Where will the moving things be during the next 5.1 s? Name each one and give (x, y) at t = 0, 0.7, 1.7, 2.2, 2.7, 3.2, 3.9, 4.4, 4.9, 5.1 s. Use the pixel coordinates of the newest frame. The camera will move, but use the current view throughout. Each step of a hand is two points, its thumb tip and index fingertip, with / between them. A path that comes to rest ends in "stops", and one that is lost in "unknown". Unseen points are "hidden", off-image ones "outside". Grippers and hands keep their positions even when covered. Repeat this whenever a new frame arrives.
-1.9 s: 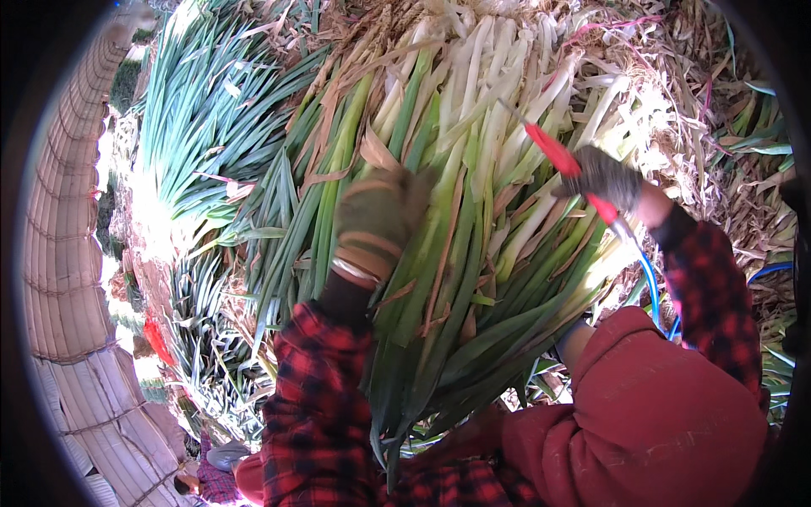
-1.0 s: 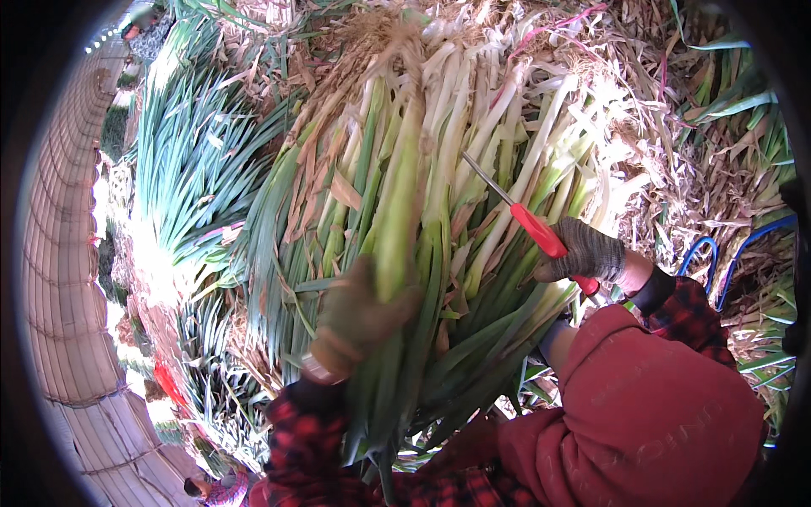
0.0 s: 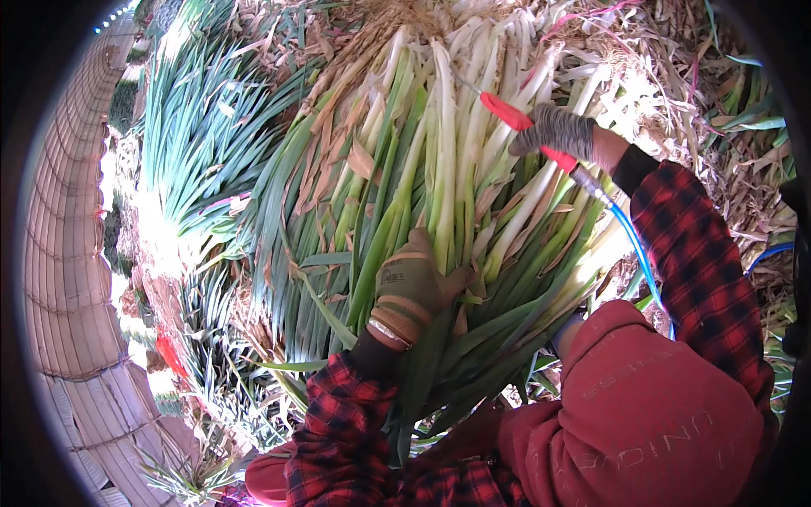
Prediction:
red air blow gun with blue hose: (511, 115) (572, 222) (556, 224) (549, 294) (516, 173) (519, 124) (566, 179) (561, 202) (550, 294) (546, 223)
green onion: (444, 241) (443, 221) (443, 221) hidden hidden hidden hidden hidden hidden hidden
green onion: hidden (286, 131) (320, 151) (451, 218) (449, 215) (449, 211) (450, 205) (450, 205) hidden hidden
thick green onion: hidden hidden hidden hidden hidden hidden (313, 134) (300, 169) (451, 195) (448, 191)
left hand: (472, 272)/(424, 242) (322, 126)/(294, 109) (369, 141)/(374, 145) (473, 243)/(439, 208) (473, 238)/(444, 215) (474, 241)/(444, 218) (330, 128)/(311, 118) (319, 190)/(315, 184) (462, 228)/(439, 197) (463, 231)/(439, 201)
right hand: (513, 155)/(539, 145) (559, 263)/(588, 250) (545, 268)/(570, 246) (557, 316)/(574, 288) (517, 217)/(535, 203) (518, 164)/(543, 166) (555, 224)/(583, 221) (551, 251)/(580, 237) (558, 318)/(578, 291) (543, 273)/(564, 254)

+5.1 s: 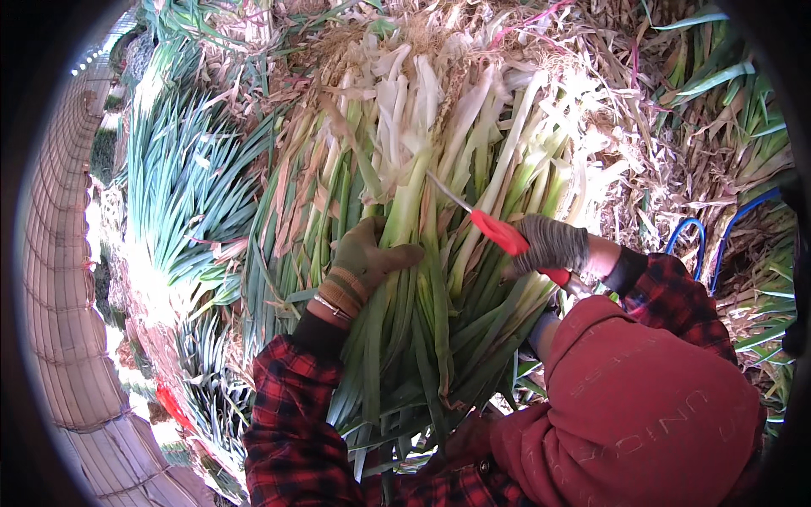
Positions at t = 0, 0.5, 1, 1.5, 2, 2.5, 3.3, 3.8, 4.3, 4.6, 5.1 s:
red air blow gun with blue hose: (501, 233) (504, 140) (510, 142) (519, 197) (511, 211) (512, 215) (504, 236) (453, 264) (468, 166) (480, 148) (479, 108)
thick green onion: (403, 218) (411, 215) (414, 214) (416, 198) stops
green onion with dry brown leaf: hidden hidden hidden (296, 173) (296, 173) (302, 194) (354, 207) (350, 224) (361, 220) (362, 219) (367, 217)
left hand: (420, 253)/(399, 228) (429, 246)/(412, 221) (431, 239)/(411, 218) (337, 171)/(326, 176) (330, 156)/(323, 149) (321, 197)/(302, 195) (371, 238)/(357, 207) (376, 241)/(352, 220) (367, 238)/(353, 221) (370, 238)/(356, 218) (371, 239)/(361, 217)
right hand: (503, 280)/(524, 259) (497, 173)/(514, 177) (506, 170)/(525, 178) (513, 240)/(542, 233) (502, 260)/(536, 240) (503, 267)/(537, 245) (505, 285)/(525, 264) (469, 310)/(489, 280) (465, 206)/(493, 201) (469, 191)/(496, 193) (467, 132)/(489, 146)

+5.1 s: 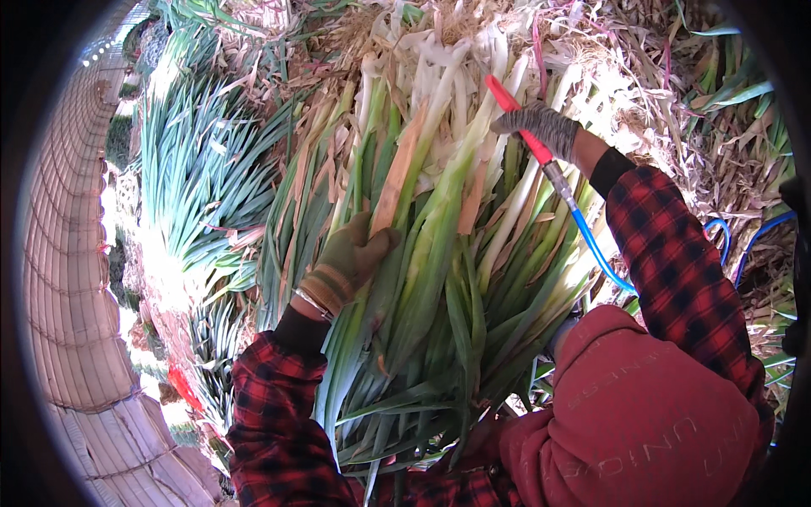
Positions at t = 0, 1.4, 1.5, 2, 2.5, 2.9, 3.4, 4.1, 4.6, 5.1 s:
red air blow gun with blue hose: (507, 101) (544, 234) (553, 236) (530, 254) (542, 234) (545, 235) (552, 230) (559, 254) (545, 262) (544, 240)
green onion with dry brown leaf: (389, 213) (370, 158) stops
bunch of thin green onions: hidden (302, 160) (313, 153) (275, 188) (312, 207) (290, 251) (259, 447) hidden hidden hidden
green onion: hidden hidden hidden hidden hidden hidden (292, 216) (294, 193) (227, 205) (430, 183)
left hand: (393, 235)/(382, 211) (316, 161)/(300, 170) (320, 161)/(302, 170) (288, 202)/(289, 197) (315, 247)/(333, 223) (301, 282)/(293, 259) (264, 444)/(254, 442) (325, 194)/(306, 192) (256, 203)/(260, 207) (432, 207)/(406, 196)
right hand: (494, 126)/(516, 141) (535, 283)/(554, 261) (540, 287)/(558, 263) (521, 304)/(542, 275) (533, 291)/(547, 271) (539, 290)/(552, 261) (546, 285)/(555, 263) (550, 302)/(562, 279) (534, 306)/(557, 282) (537, 296)/(555, 278)

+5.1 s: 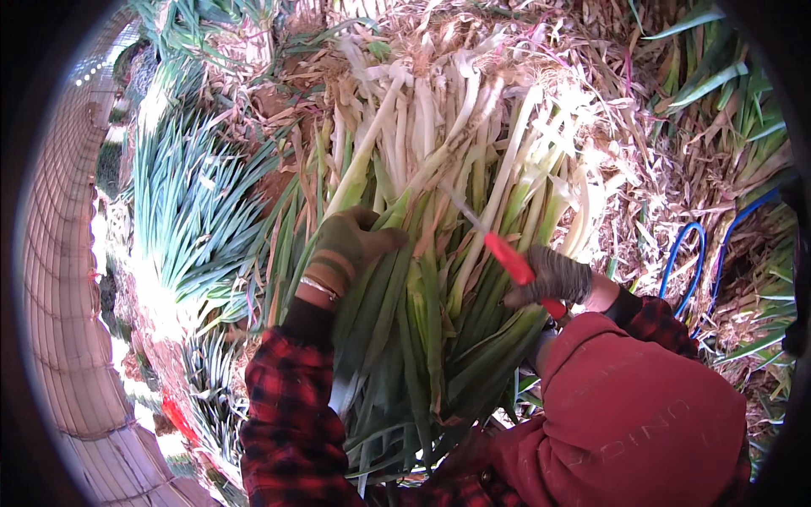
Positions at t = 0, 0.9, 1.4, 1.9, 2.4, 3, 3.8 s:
red air blow gun with blue hose: (509, 259) (495, 217) (502, 152) (506, 160) (535, 226) (525, 242) (533, 242)
green onion: (397, 215) (406, 209) (407, 207) (422, 193) stops
thin green onion: hidden hidden hidden (316, 167) (310, 179) (287, 204) (201, 455)
left hand: (401, 237)/(378, 228) (412, 242)/(383, 220) (414, 242)/(386, 221) (364, 185)/(358, 188) (322, 185)/(302, 180) (295, 210)/(291, 212) (212, 462)/(208, 467)
right hand: (506, 311)/(524, 294) (493, 264)/(522, 256) (493, 181)/(508, 192) (497, 192)/(515, 206) (528, 273)/(542, 267) (517, 289)/(533, 281) (526, 283)/(533, 271)

